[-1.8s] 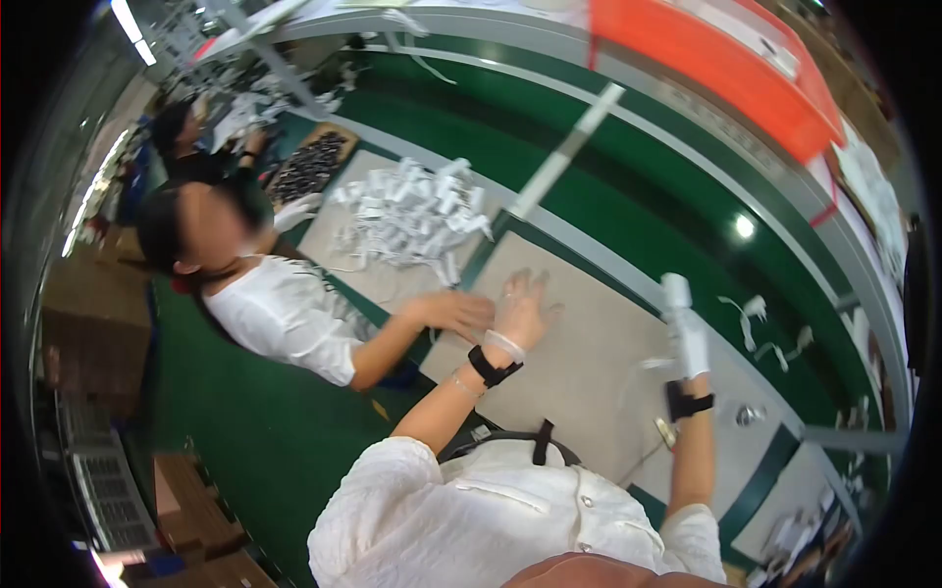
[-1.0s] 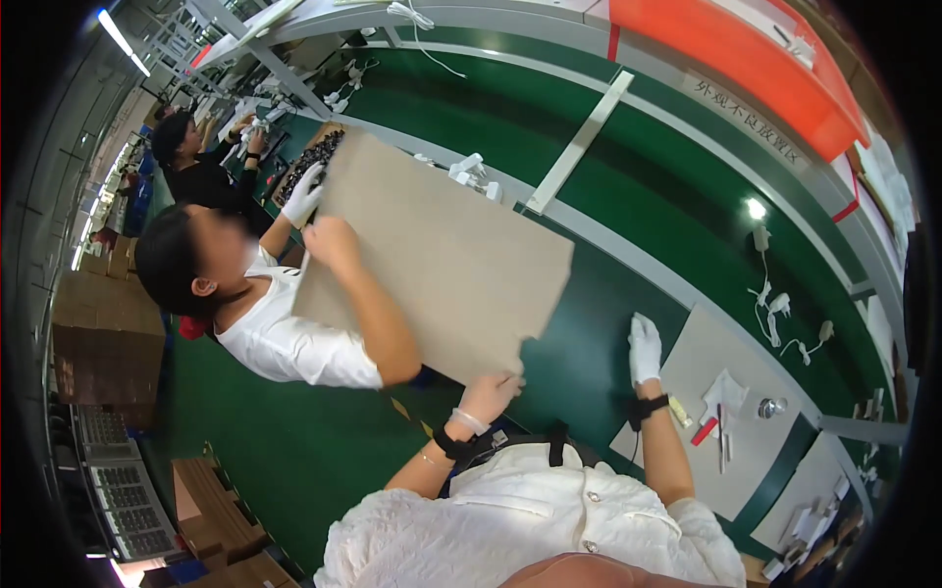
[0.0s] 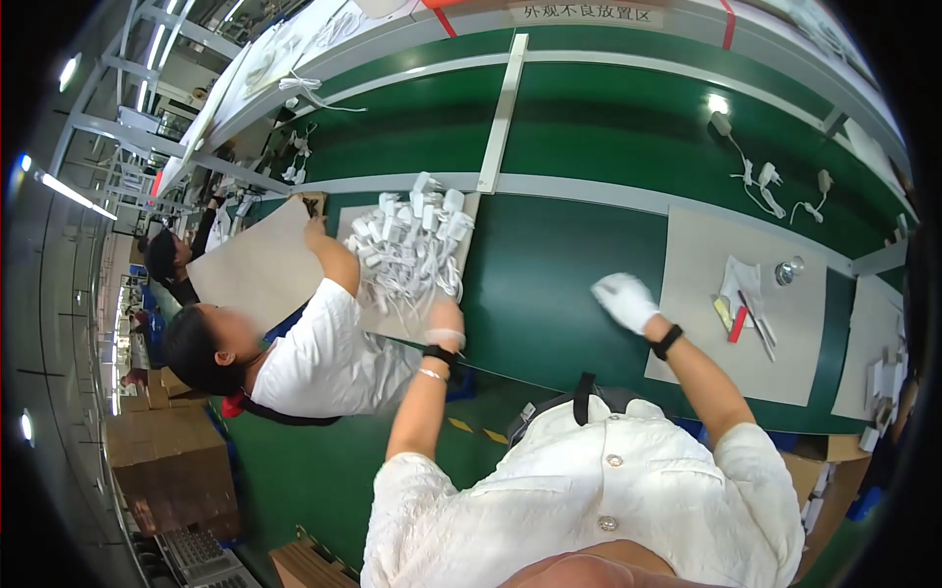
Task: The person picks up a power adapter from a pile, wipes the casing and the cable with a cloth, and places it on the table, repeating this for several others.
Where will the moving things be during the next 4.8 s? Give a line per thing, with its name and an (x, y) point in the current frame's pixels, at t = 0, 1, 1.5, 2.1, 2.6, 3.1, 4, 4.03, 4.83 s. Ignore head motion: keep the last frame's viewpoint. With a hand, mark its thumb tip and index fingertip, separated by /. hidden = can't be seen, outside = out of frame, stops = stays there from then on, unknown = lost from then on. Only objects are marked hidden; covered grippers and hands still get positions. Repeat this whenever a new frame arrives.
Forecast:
rectangular cardboard sheet: (408, 268) (592, 309) (586, 292) stops
pile of white power adapters: (412, 247) (605, 275) (608, 253) stops
white power adapter: hidden hidden (627, 250) (665, 356) (670, 280) (707, 204) (700, 132) (696, 132) (710, 119)
left hand: (451, 305)/(452, 310) (517, 315)/(496, 304) (537, 289)/(528, 276) (633, 357)/(660, 296) (636, 256)/(649, 268) (608, 239)/(582, 226) (634, 276)/(644, 226) (631, 274)/(640, 224) (637, 253)/(631, 217)
right hand: (601, 290)/(601, 287) (700, 291)/(706, 290) (604, 269)/(617, 271) (637, 351)/(656, 339) (676, 302)/(664, 335) (717, 263)/(708, 297) (714, 157)/(717, 157) (709, 166)/(710, 166) (667, 263)/(649, 283)

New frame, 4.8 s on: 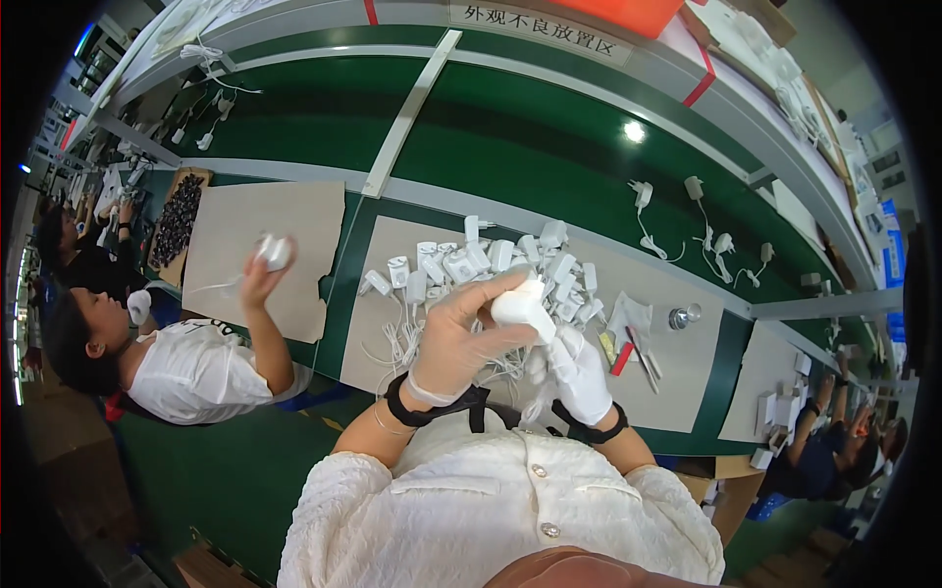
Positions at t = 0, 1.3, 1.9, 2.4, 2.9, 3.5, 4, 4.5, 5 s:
white power adapter: (523, 310) (615, 169) stops
white power adapter: hidden hidden (516, 316) (498, 280) (503, 276) (508, 257) (514, 265) (556, 222) (600, 157)
left hand: (519, 325)/(520, 279) (452, 268)/(451, 253) (514, 353)/(508, 288) (485, 271)/(521, 261) (488, 274)/(523, 262) (489, 273)/(509, 261) (491, 239)/(487, 264) (450, 252)/(441, 239) (446, 287)/(453, 258)
right hand: (552, 332)/(528, 347) (524, 259)/(533, 268) (508, 342)/(515, 330) (497, 347)/(506, 346) (485, 350)/(506, 348) (547, 302)/(534, 336) (551, 299)/(526, 322) (571, 256)/(556, 272) (564, 215)/(564, 212)

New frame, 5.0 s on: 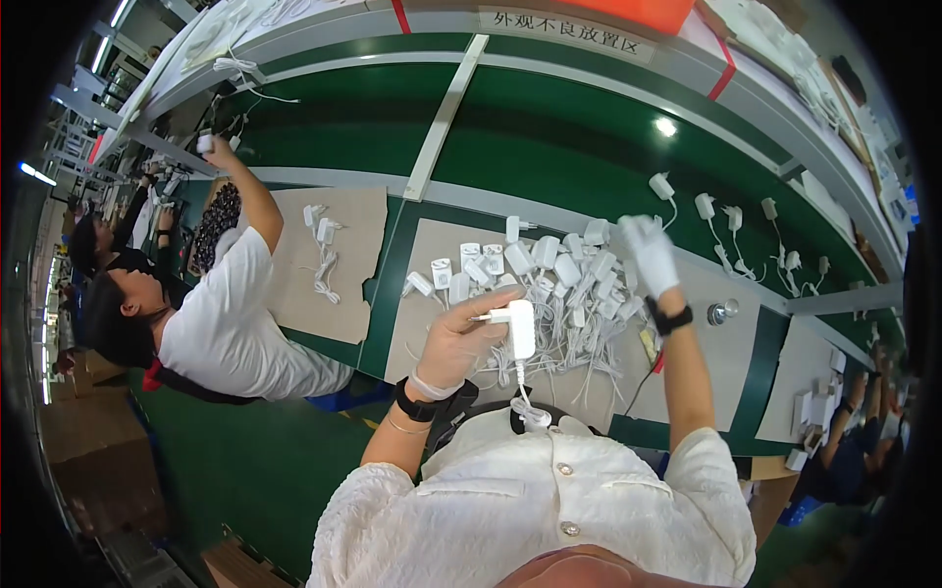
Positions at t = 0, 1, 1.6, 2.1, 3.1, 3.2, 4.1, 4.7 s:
white power adapter: (520, 326) (564, 303) (577, 310) (557, 319) (562, 346) (570, 347) (588, 319) (667, 185)
left hand: (504, 328)/(511, 294) (523, 274)/(520, 284) (528, 283)/(531, 251) (558, 345)/(560, 298) (572, 383)/(573, 300) (579, 381)/(571, 292) (546, 336)/(555, 304) (460, 298)/(453, 270)
right hand: (626, 233)/(625, 228) (588, 329)/(564, 345) (590, 341)/(566, 346) (696, 312)/(719, 295) (596, 348)/(597, 316) (578, 354)/(583, 317) (608, 295)/(589, 296) (649, 202)/(660, 192)

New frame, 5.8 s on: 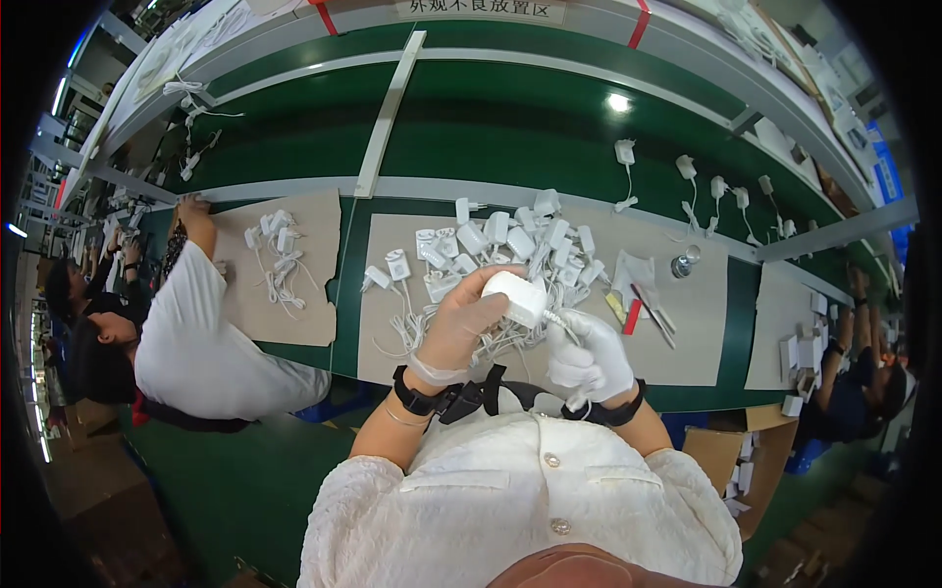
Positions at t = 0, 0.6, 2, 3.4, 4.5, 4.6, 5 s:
white power adapter: (515, 298) (549, 294) (609, 138) stops
white power adapter: hidden hidden (467, 287) (507, 270) (498, 300) (497, 303) (490, 292)
left hand: (509, 298)/(520, 270) (456, 238)/(444, 229) (468, 300)/(460, 249) (473, 262)/(480, 245) (481, 286)/(519, 294) (472, 285)/(516, 298) (469, 269)/(512, 298)
right hand: (563, 319)/(556, 341) (577, 315)/(552, 330) (500, 306)/(496, 304) (531, 292)/(515, 320) (484, 278)/(477, 257) (503, 252)/(498, 235) (486, 303)/(482, 267)

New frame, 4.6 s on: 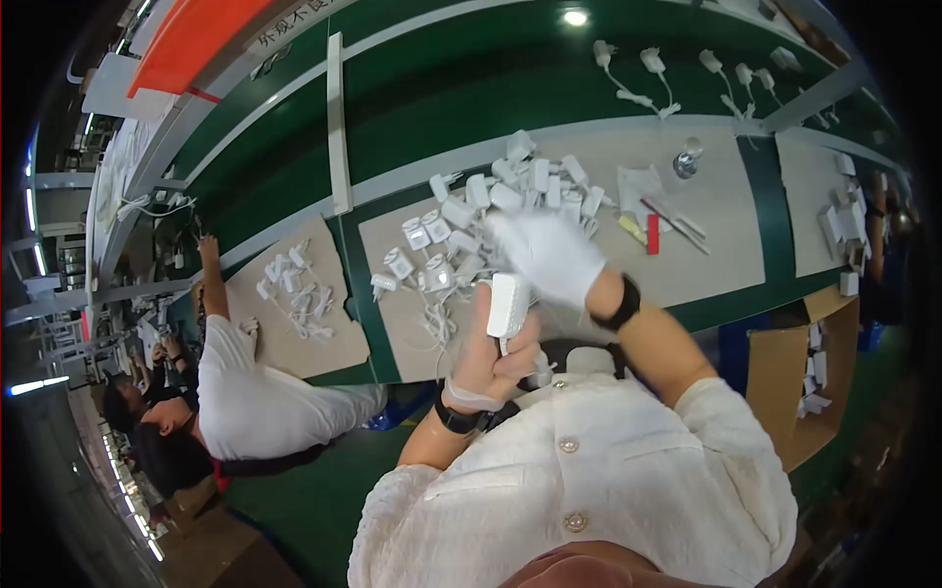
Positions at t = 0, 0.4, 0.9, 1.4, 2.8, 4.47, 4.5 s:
white power adapter: (508, 306) (494, 299) (499, 296) (524, 246) (560, 71) stops
white power adapter: hidden hidden hidden hidden (362, 338) (434, 301) (440, 299)
left hand: (477, 287)/(533, 286) (468, 271)/(527, 291) (472, 278)/(518, 318) (527, 273)/(516, 251) (417, 309)/(428, 256) (494, 292)/(479, 246) (498, 292)/(483, 247)
right hand: (501, 238)/(490, 218) (494, 312)/(479, 268) (503, 270)/(490, 255) (529, 244)/(508, 241) (477, 334)/(480, 316) (514, 296)/(510, 253) (517, 296)/(511, 254)

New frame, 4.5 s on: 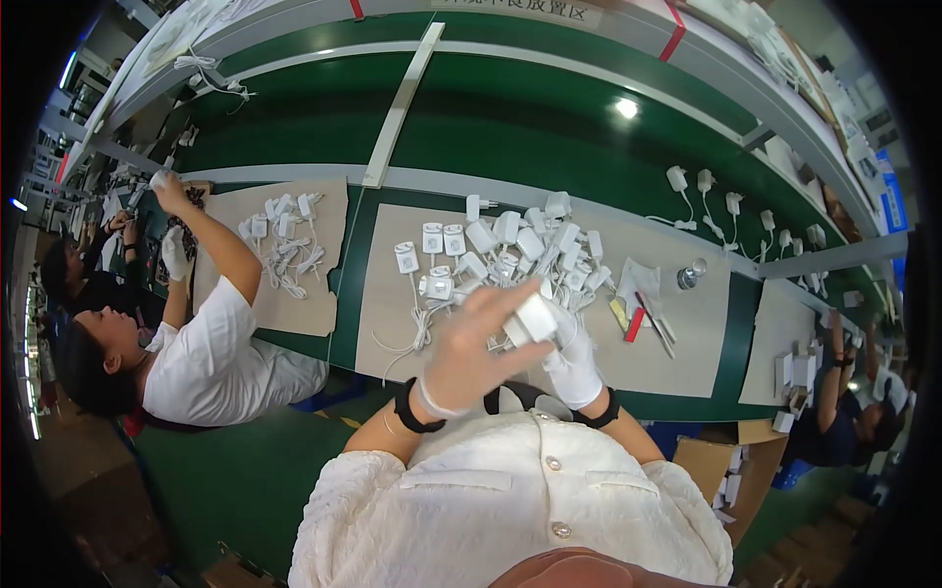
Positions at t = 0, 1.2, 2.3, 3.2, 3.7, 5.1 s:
white power adapter: (533, 318) (611, 173) (631, 172) stops
white power adapter: (406, 257) (455, 286) (529, 283) (610, 161) (632, 158) (632, 158)
white power adapter: hidden hidden hidden (437, 248) (454, 289) (507, 297)
left hand: (525, 332)/(533, 286) (448, 297)/(455, 257) (460, 239)/(446, 230) (439, 260)/(437, 245) (462, 311)/(476, 273) (485, 280)/(511, 282)
right hand: (531, 342)/(537, 302) (610, 197)/(614, 195) (562, 312)/(551, 347) (613, 187)/(614, 183) (477, 331)/(471, 326) (525, 305)/(524, 293)

